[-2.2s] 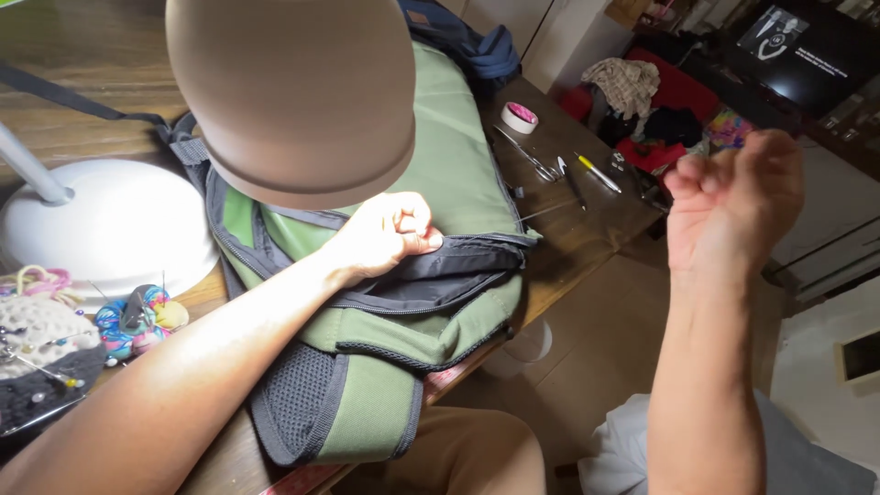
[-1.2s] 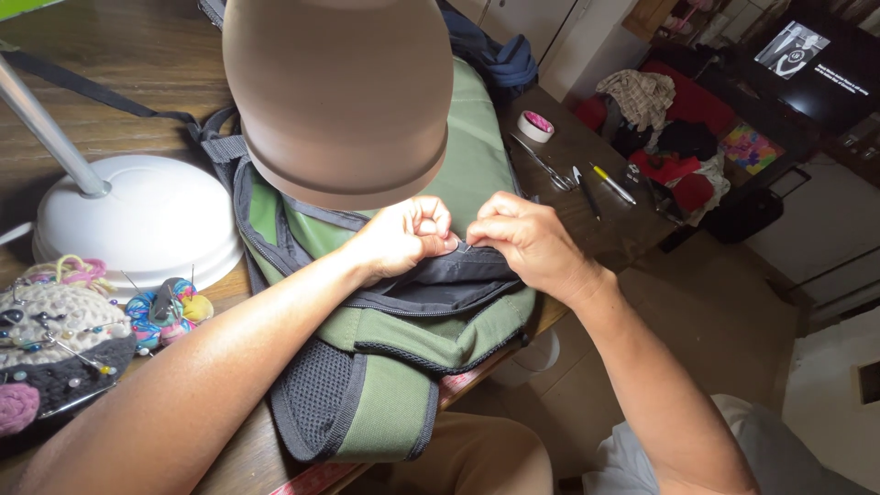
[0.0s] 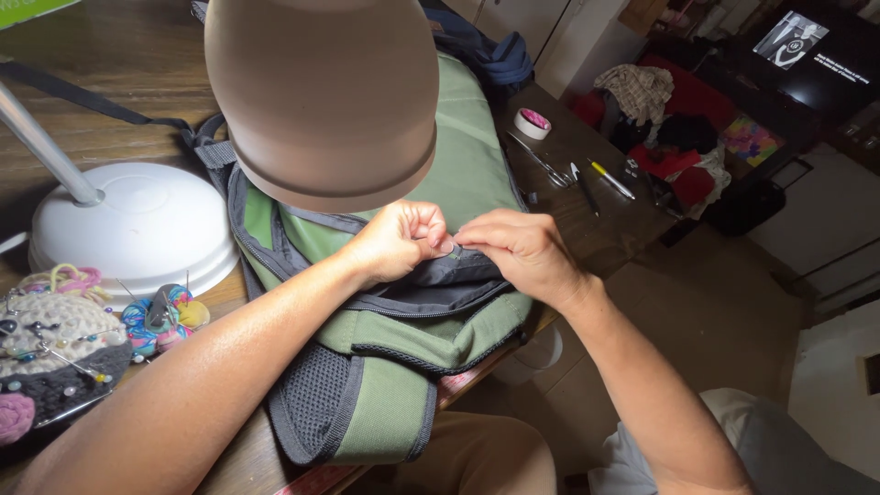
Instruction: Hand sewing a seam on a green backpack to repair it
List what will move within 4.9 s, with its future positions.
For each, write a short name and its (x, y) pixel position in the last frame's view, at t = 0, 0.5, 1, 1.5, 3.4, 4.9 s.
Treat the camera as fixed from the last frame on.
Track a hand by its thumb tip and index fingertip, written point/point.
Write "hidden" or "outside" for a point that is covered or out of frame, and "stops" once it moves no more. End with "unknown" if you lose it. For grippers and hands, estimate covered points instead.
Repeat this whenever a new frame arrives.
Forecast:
green backpack: (401, 256) (389, 234) (389, 228) (390, 225) (395, 228) (398, 258)
sewing needle with thread: (455, 243) (463, 240) (463, 246) (461, 258) hidden (503, 269)
left hand: (448, 250)/(438, 243) (440, 249)/(440, 249) (449, 274)/(454, 250) (448, 267)/(444, 239) (449, 248)/(459, 255) (457, 285)/(455, 275)
right hand: (466, 239)/(455, 242) (474, 257)/(472, 242) (467, 258)/(473, 244) (469, 254)/(469, 258) unknown

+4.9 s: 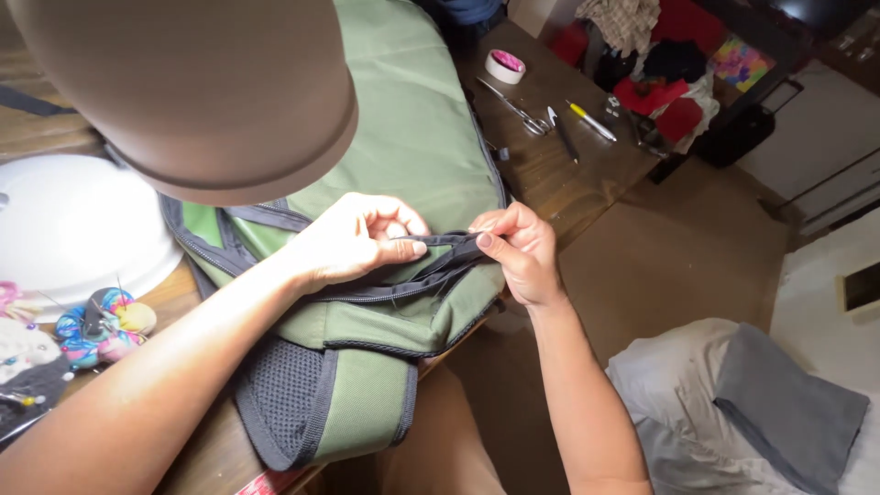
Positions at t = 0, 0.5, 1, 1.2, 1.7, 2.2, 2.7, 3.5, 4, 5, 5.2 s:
green backpack: (360, 234) (364, 234) (363, 230) (362, 228) (363, 226) (361, 226) (359, 226) (360, 204) (366, 204) (357, 208) (363, 212)
sewing needle with thread: (474, 235) (455, 264) (447, 258) (446, 253) (448, 251) (447, 246) (445, 247) (445, 242) (438, 225) outside outside
left hand: (425, 258)/(422, 247) (441, 249)/(444, 266) (442, 253)/(446, 258) (441, 251)/(445, 254) (442, 248)/(445, 249) (430, 234)/(439, 243) (428, 235)/(438, 246) (432, 253)/(440, 257) (437, 256)/(441, 253) (436, 246)/(437, 241) (428, 248)/(409, 219)
right hand: (475, 237)/(495, 238) (458, 268)/(458, 261) (447, 262)/(448, 259) (443, 262)/(444, 260) (447, 258)/(447, 255) (443, 254)/(445, 254) (443, 254)/(448, 254) (441, 247)/(462, 231) (450, 209)/(456, 228) outside outside

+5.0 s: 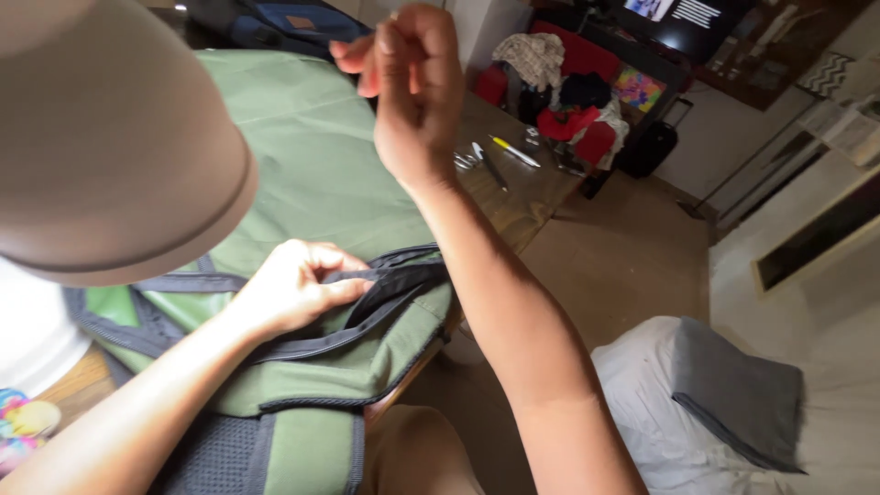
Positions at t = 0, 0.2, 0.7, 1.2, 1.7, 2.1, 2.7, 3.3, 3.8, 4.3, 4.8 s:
sewing needle with thread: (384, 36) (411, 45) (422, 146) (367, 240) (367, 237) (373, 234) (375, 253) (373, 255) (374, 264) (413, 235) (568, 132)
left hand: (367, 289)/(369, 284) (360, 293)/(336, 267) (331, 283)/(312, 269) (311, 299)/(291, 274) (298, 294)/(284, 247) (341, 296)/(313, 276) (351, 270)/(332, 272) (356, 271)/(360, 273) (360, 284)/(367, 272) (364, 286)/(371, 281) (372, 284)/(379, 281)
right hand: (389, 32)/(385, 34) (411, 53)/(407, 47) (422, 145)/(408, 166) (366, 247)/(371, 257) (365, 244)/(373, 259) (370, 242)/(375, 256) (379, 260)/(377, 267) (378, 264)/(373, 270) (378, 277)/(374, 275) (412, 231)/(402, 232) (554, 142)/(554, 141)

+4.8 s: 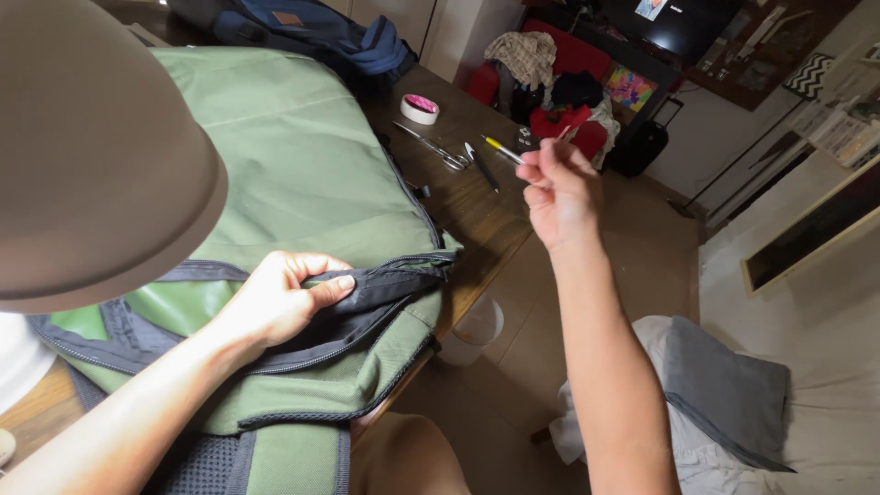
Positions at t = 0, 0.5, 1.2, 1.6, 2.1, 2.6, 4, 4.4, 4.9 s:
green backpack: (268, 264) (268, 281) (268, 283) (271, 282) (271, 281) (272, 280) (270, 281) (266, 283) (261, 267)
sewing needle with thread: (562, 135) (364, 269) (360, 269) (358, 266) (360, 259) (360, 270) (358, 273) (346, 278) hidden
left hand: (360, 293)/(368, 290) (345, 277)/(352, 283) (348, 276)/(355, 280) (349, 275)/(360, 276) (350, 277)/(362, 272) (349, 273)/(363, 267) (349, 278)/(365, 275) (348, 270)/(362, 267) (342, 273)/(354, 279)
right hand: (548, 145)/(548, 144) (376, 256)/(372, 263) (361, 254)/(357, 264) (362, 257)/(353, 259) (378, 271)/(360, 257) (363, 257)/(362, 266) (361, 268)/(360, 269) (357, 279)/(342, 274) (324, 423)/(305, 412)

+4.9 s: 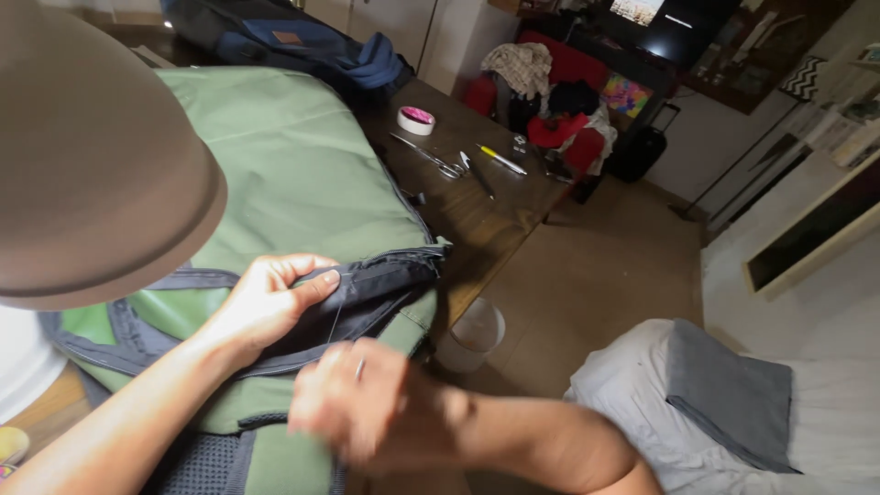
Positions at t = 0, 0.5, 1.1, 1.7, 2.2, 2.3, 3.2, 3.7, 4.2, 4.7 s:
green backpack: (261, 275) (263, 271) (272, 291) (272, 291) (274, 292) (273, 292) (271, 291) (272, 291) (262, 277) (266, 275)
sewing needle with thread: hidden hidden (352, 290) (353, 286) (355, 285) (354, 284) (354, 285) (354, 282) (345, 284) (345, 272)
left hand: (339, 279)/(350, 285) (345, 279)/(355, 275) (346, 282)/(357, 274) (346, 280)/(358, 275) (346, 279)/(359, 271) (345, 279)/(358, 272) (347, 279)/(361, 269) (346, 278)/(360, 270) (344, 280)/(357, 269) (351, 288)/(363, 278)

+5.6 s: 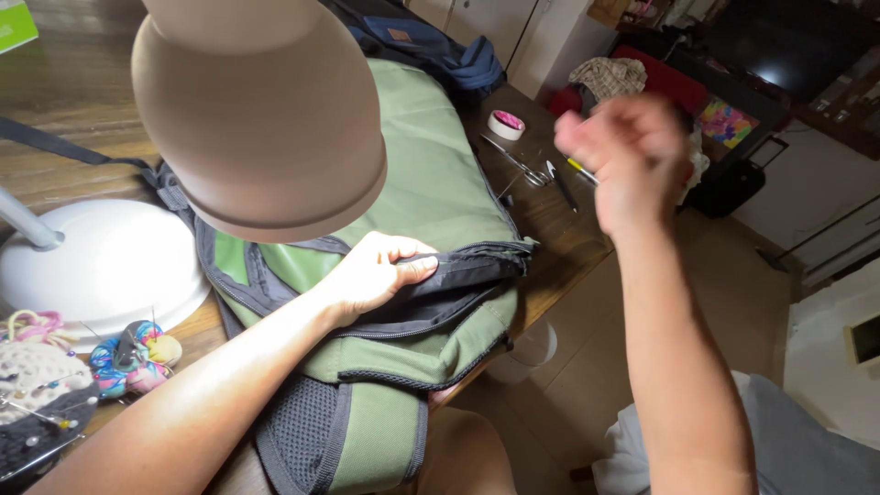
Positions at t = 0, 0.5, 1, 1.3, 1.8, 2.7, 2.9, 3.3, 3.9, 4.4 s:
sewing needle with thread: (564, 142) (447, 258) (445, 265) (446, 268) (449, 271) (451, 280) (450, 282) (450, 274) (444, 273) hidden
left hand: (437, 268)/(447, 272) (443, 268)/(443, 279) (440, 266)/(442, 276) (441, 277)/(443, 278) (445, 290)/(447, 281) (445, 297)/(454, 288) (445, 297)/(452, 289) (444, 291)/(451, 283) (443, 274)/(445, 283) (435, 275)/(447, 276)
right hand: (577, 126)/(591, 126) (459, 242)/(452, 256) (443, 260)/(452, 265) (443, 264)/(449, 264) (444, 268)/(451, 266) (448, 278)/(448, 274) (447, 282)/(447, 277) (453, 265)/(449, 266) (442, 296)/(438, 296) (355, 448)/(349, 449)

